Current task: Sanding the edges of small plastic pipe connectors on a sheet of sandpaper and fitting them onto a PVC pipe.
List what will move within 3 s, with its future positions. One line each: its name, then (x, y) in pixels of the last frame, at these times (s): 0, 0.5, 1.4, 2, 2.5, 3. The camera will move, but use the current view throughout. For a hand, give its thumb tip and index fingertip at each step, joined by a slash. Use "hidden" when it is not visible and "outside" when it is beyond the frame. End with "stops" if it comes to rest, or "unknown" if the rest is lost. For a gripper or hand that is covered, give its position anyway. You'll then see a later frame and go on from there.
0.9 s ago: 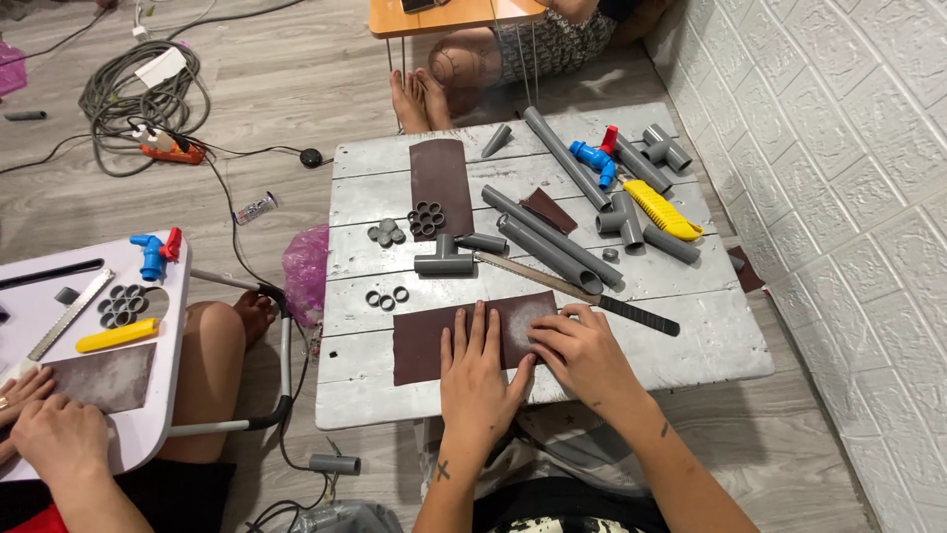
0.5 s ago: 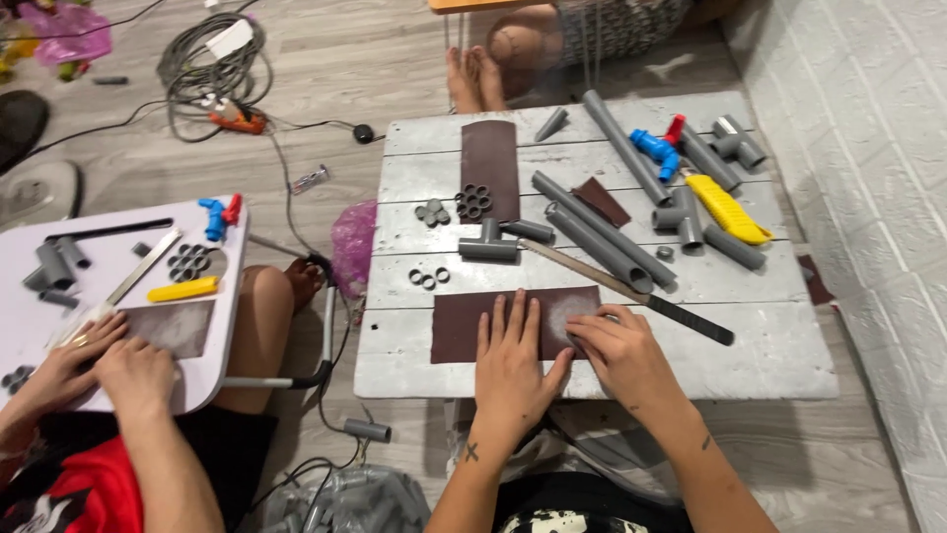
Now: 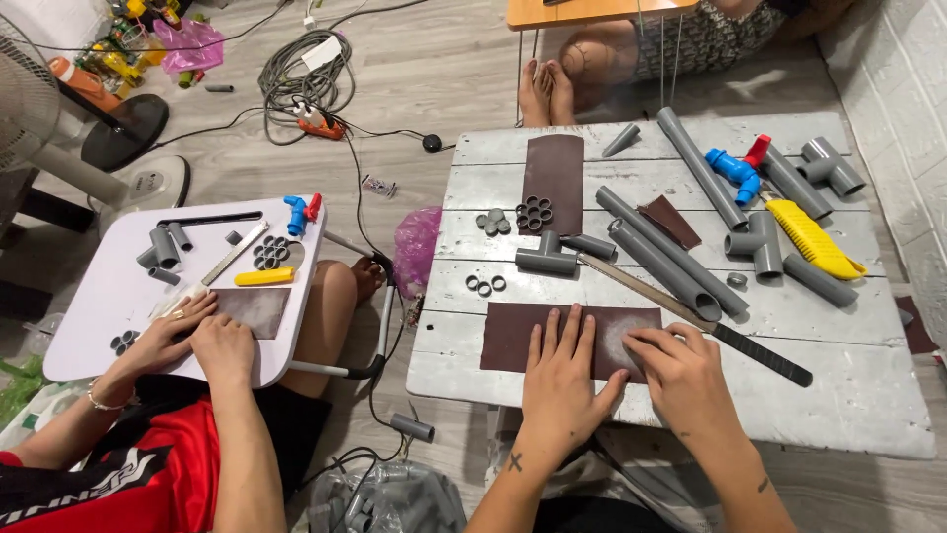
right hand: (641, 367)/(626, 341) (635, 370)/(618, 347) (622, 360)/(608, 354) (631, 347)/(619, 341) (634, 367)/(621, 344) (640, 358)/(621, 340)

